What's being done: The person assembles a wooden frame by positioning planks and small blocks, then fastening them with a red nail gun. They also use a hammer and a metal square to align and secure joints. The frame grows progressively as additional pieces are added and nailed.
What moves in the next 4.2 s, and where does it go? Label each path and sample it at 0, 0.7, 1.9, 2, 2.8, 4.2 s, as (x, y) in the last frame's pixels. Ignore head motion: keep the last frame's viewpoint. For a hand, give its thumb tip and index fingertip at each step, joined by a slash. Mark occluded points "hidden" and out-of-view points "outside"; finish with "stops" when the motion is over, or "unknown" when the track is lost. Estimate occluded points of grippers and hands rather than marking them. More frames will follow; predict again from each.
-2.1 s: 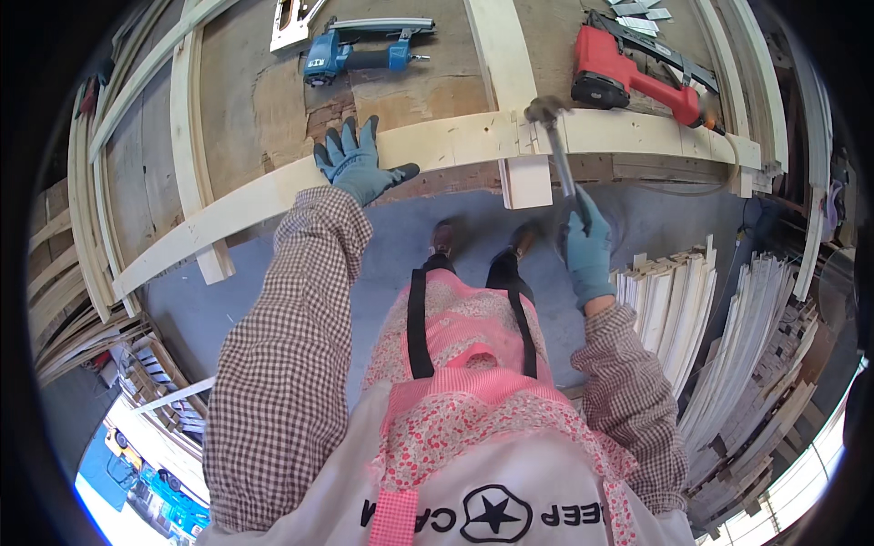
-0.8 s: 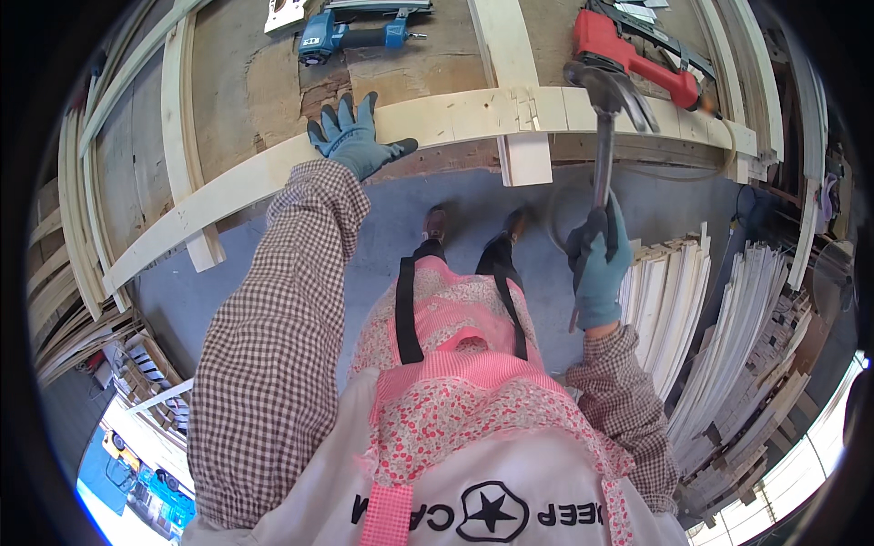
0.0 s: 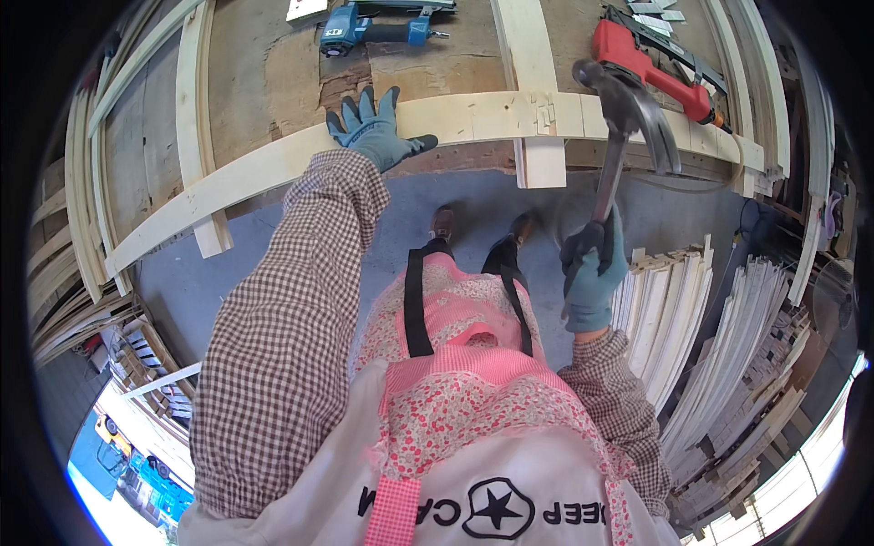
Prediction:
metal claw hammer: (610, 167) (575, 134) (554, 147) (563, 139) outside outside
left hand: (433, 145)/(391, 93) (433, 148)/(391, 95) (450, 116)/(410, 96) (454, 116)/(417, 99) (420, 103)/(414, 90) (282, 165)/(276, 159)
right hand: (567, 232)/(586, 197) (575, 199)/(580, 159) (565, 191)/(563, 170) (574, 181)/(572, 162) outside (471, 145)/(474, 104)

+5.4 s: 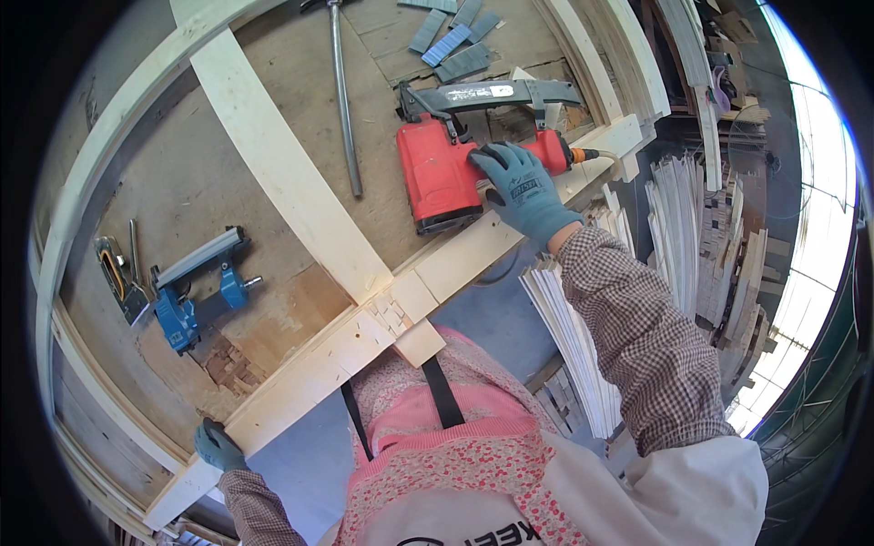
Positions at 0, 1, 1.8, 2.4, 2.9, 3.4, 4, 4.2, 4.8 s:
red nail gun: (471, 154) (514, 161) (627, 244) (591, 134) (551, 119) (554, 132) (547, 131) (540, 132) (679, 138)
chrome hand staple gun: (123, 277) (123, 277) (123, 277) (123, 277) (123, 277) (122, 269) (128, 252) (112, 216) (645, 229)
left hand: (209, 424)/(211, 423) (399, 373)/(361, 375) (388, 353)/(356, 349) (434, 315)/(399, 311) (301, 336)/(286, 338) (162, 279)/(133, 285) (139, 266)/(131, 261) (118, 238)/(108, 232) (662, 267)/(632, 254)
right hand: (492, 194)/(479, 156) (541, 189)/(526, 161) (636, 275)/(628, 248) (609, 156)/(604, 133) (569, 143)/(564, 117) (565, 162)/(563, 135) (552, 164)/(555, 130) (546, 160)/(547, 133) (678, 165)/(679, 144)

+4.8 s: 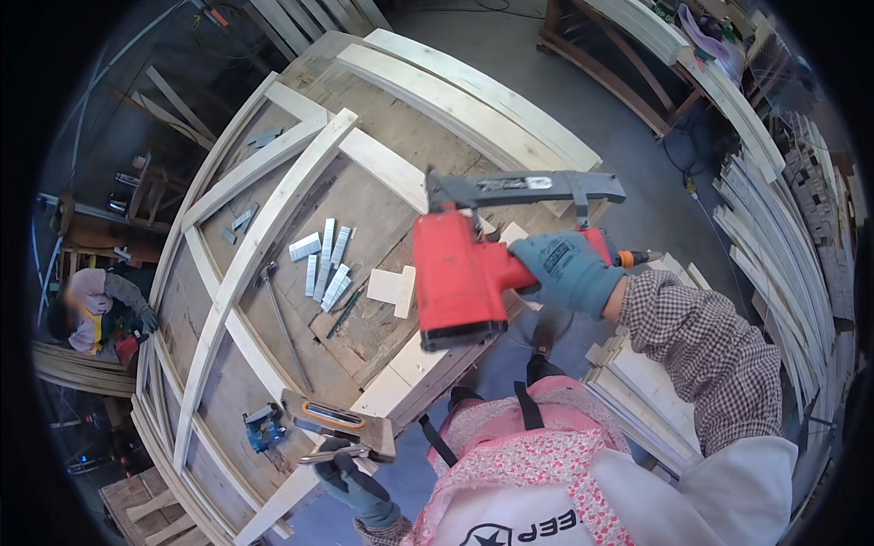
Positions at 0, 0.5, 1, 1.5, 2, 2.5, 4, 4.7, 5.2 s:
red nail gun: (494, 257) (524, 133) stops
chrome hand staple gun: (339, 426) (417, 373) (552, 172) (715, 123) (690, 85) (587, 18) (293, 4) (219, 62) (206, 150)
left hand: (335, 454)/(329, 442) (432, 422)/(423, 414) (540, 268)/(528, 249) (710, 178)/(716, 167) (693, 118)/(696, 114) (594, 20)/(592, 15) (292, 2)/(293, 5) (227, 68)/(226, 84) (210, 150)/(222, 163)
right hand: (520, 287)/(516, 254) (523, 161)/(537, 141) (587, 249)/(575, 219) (706, 143)/(686, 149) (697, 108)/(689, 121) (590, 36)/(586, 44) outside/(292, 8) (227, 64)/(227, 74) (213, 165)/(218, 168)

